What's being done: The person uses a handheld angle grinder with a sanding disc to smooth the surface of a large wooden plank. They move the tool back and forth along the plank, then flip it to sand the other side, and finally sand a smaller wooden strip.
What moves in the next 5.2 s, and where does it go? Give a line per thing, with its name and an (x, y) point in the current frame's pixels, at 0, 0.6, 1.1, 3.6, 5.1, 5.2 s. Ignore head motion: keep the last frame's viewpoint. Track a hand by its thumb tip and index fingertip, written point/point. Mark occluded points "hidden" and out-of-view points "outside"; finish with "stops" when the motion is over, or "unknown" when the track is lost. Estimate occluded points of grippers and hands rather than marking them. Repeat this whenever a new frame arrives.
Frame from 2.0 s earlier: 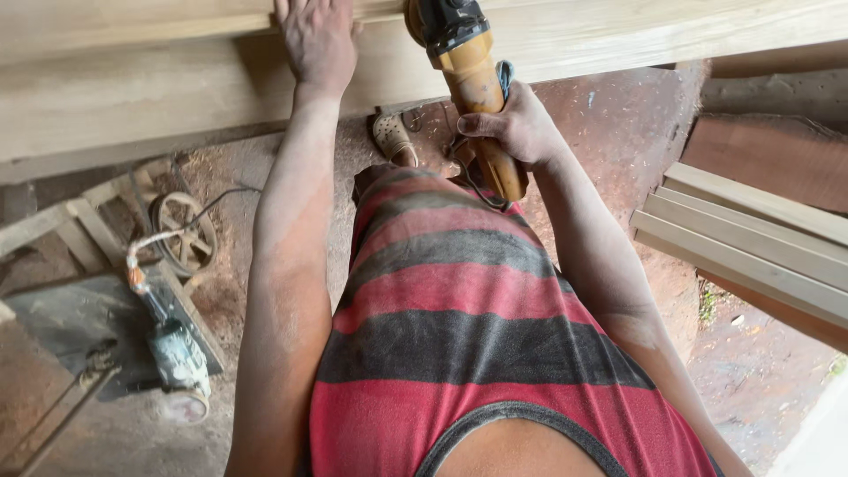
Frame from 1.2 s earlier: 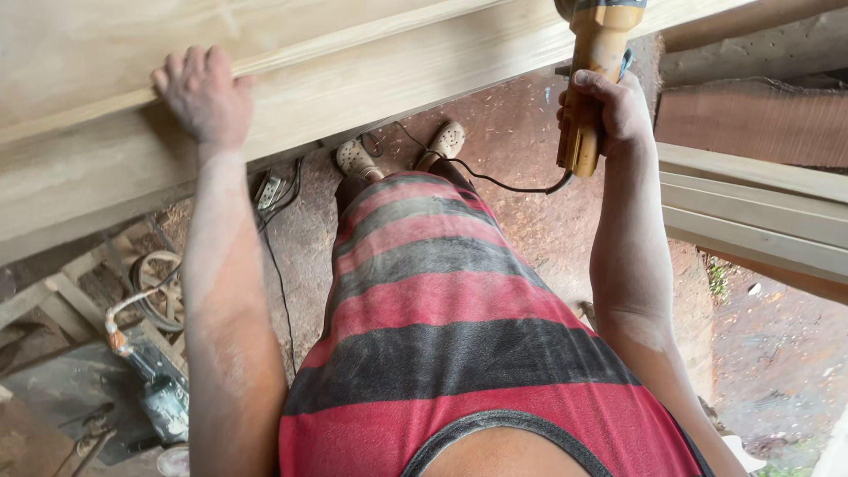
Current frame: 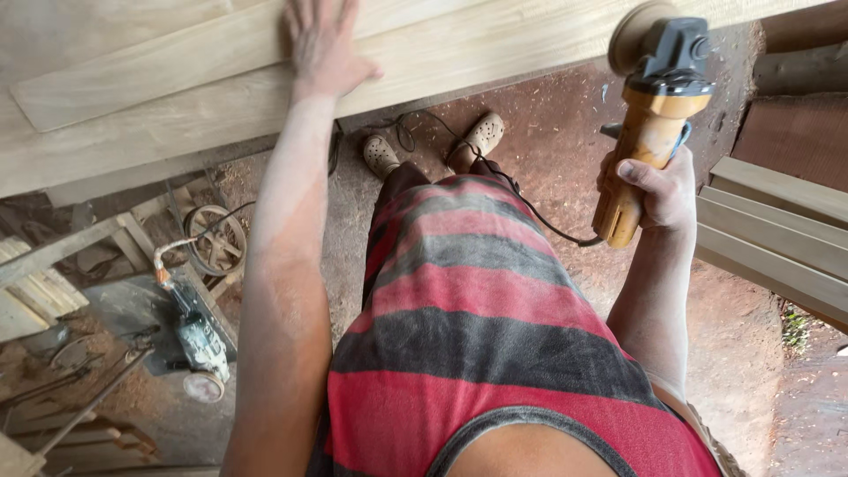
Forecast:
yellow angle grinder: (652, 119) (640, 119) (592, 109) (427, 105) (458, 121) (428, 128)
narrow pale wooden plank: (364, 19) (451, 60) (459, 69) (355, 57) (373, 61) (352, 72)
left hand: (374, 67)/outside (412, 92)/(434, 42) (410, 49)/(407, 47) (284, 76)/(285, 55) (313, 92)/(293, 74) (324, 88)/(310, 78)
right hand: (625, 165)/(618, 129) (612, 171)/(605, 140) (570, 156)/(569, 127) (430, 157)/(435, 131) (463, 178)/(454, 138) (436, 183)/(428, 146)

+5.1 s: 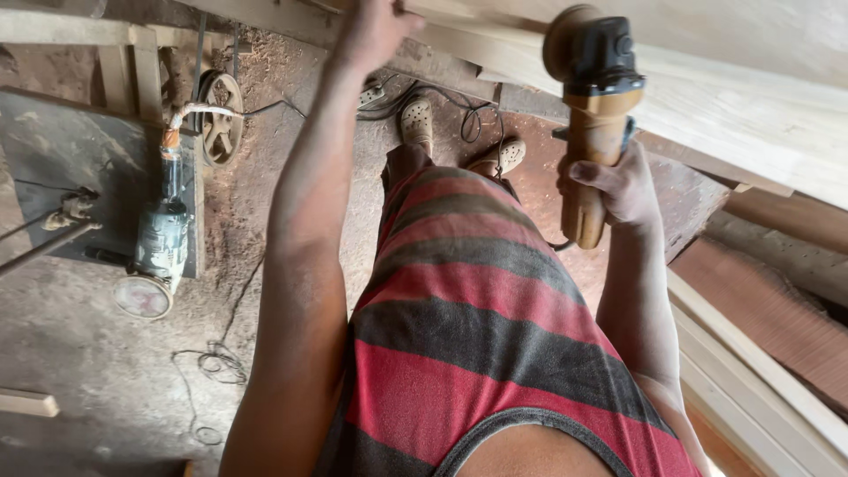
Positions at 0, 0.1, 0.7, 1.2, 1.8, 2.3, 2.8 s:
yellow angle grinder: (595, 119) (565, 111) (518, 81) (580, 103) (716, 148) (726, 214) (694, 209)
narrow pale wooden plank: (497, 27) (474, 24) (464, 17) (507, 17) (546, 36) (581, 39) (582, 69)
left hand: (421, 18)/outside (435, 22)/(431, 2) (462, 6)/(461, 5) (418, 6)/outside (386, 7)/outside (380, 0)/outside (395, 69)/(410, 2)
right hand: (575, 171)/(570, 133) (549, 164)/(543, 128) (504, 138)/(512, 113) (556, 149)/(558, 124) (691, 167)/(685, 150) (694, 234)/(689, 213) (667, 231)/(659, 206)

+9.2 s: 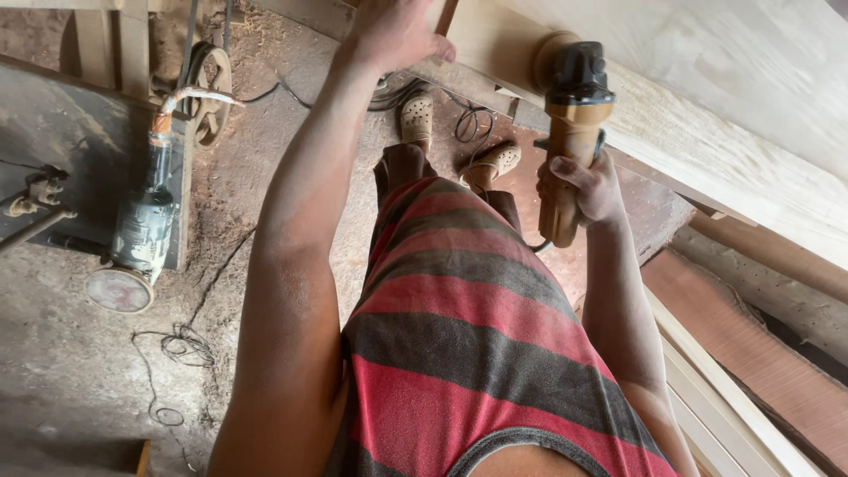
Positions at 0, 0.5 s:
yellow angle grinder: (572, 130) (528, 77)
right hand: (552, 165)/(545, 141) (510, 117)/(515, 104)

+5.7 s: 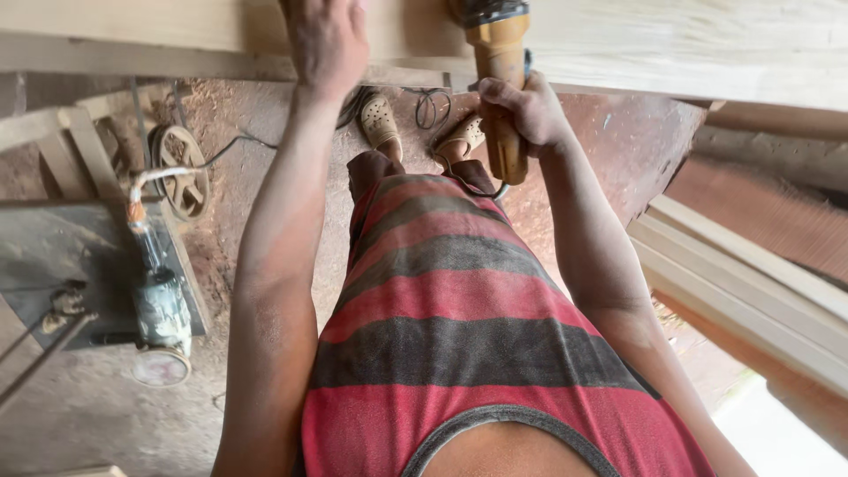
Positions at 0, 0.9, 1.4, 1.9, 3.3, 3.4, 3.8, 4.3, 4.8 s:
yellow angle grinder: (498, 64) (686, 101) (613, 102) (736, 124) (687, 110) (711, 121) (660, 112) (713, 116) (625, 83)
narrow pale wooden plank: (437, 27) (544, 42) (535, 45) (549, 42) (542, 44) (533, 41) (543, 36) (581, 45) (557, 52)
left hand: (361, 1)/outside (438, 29)/outside (444, 28)/outside (449, 23)/outside (433, 23)/outside (431, 23)/outside (477, 21)/outside (490, 72)/outside (468, 55)/outside
right hand: (485, 84)/(484, 88) (672, 107)/(665, 113) (602, 127)/(599, 122) (731, 119)/(711, 121) (674, 127)/(668, 126) (698, 131)/(686, 130) (644, 133)/(633, 127) (703, 121)/(687, 123) (614, 109)/(606, 107)

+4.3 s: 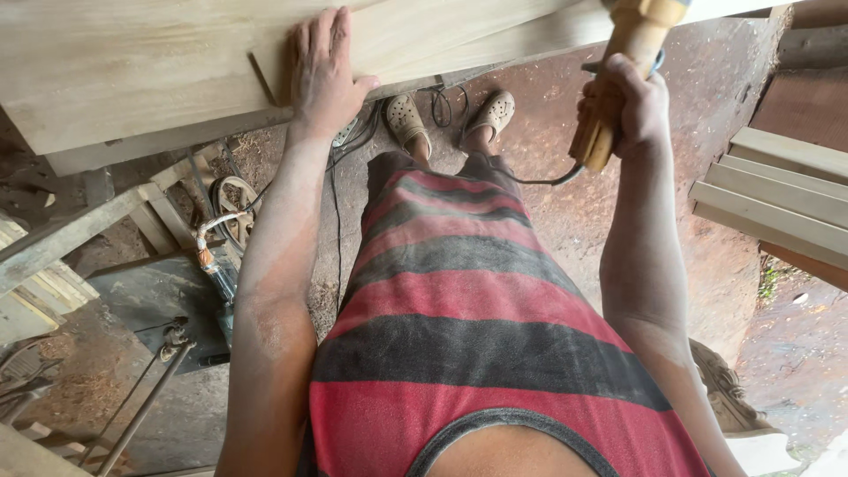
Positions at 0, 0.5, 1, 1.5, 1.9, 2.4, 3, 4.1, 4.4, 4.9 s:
yellow angle grinder: (629, 50) (486, 59) (582, 78) (505, 57) (647, 41) (743, 48) (660, 54) (649, 71) (528, 103) (602, 61)
narrow pale wooden plank: (457, 21) (434, 38) (437, 51) (397, 46) (459, 36) (477, 42) (471, 38) (441, 42) (432, 51) (441, 19)
left hand: (376, 85)/(336, 7) (340, 81)/(342, 19) (263, 129)/(254, 65) (334, 49)/(285, 8) outside (407, 8)/outside (400, 6)/outside (398, 5)/outside (398, 55)/(371, 5) (309, 69)/(254, 38)
right hand: (613, 63)/(604, 68) (478, 93)/(482, 88) (565, 105)/(561, 105) (491, 89)/(494, 86) (633, 45)/(630, 52) (735, 34)/(730, 33) (640, 84)/(637, 76) (627, 88)/(622, 85) (517, 134)/(519, 124) (582, 94)/(581, 88)

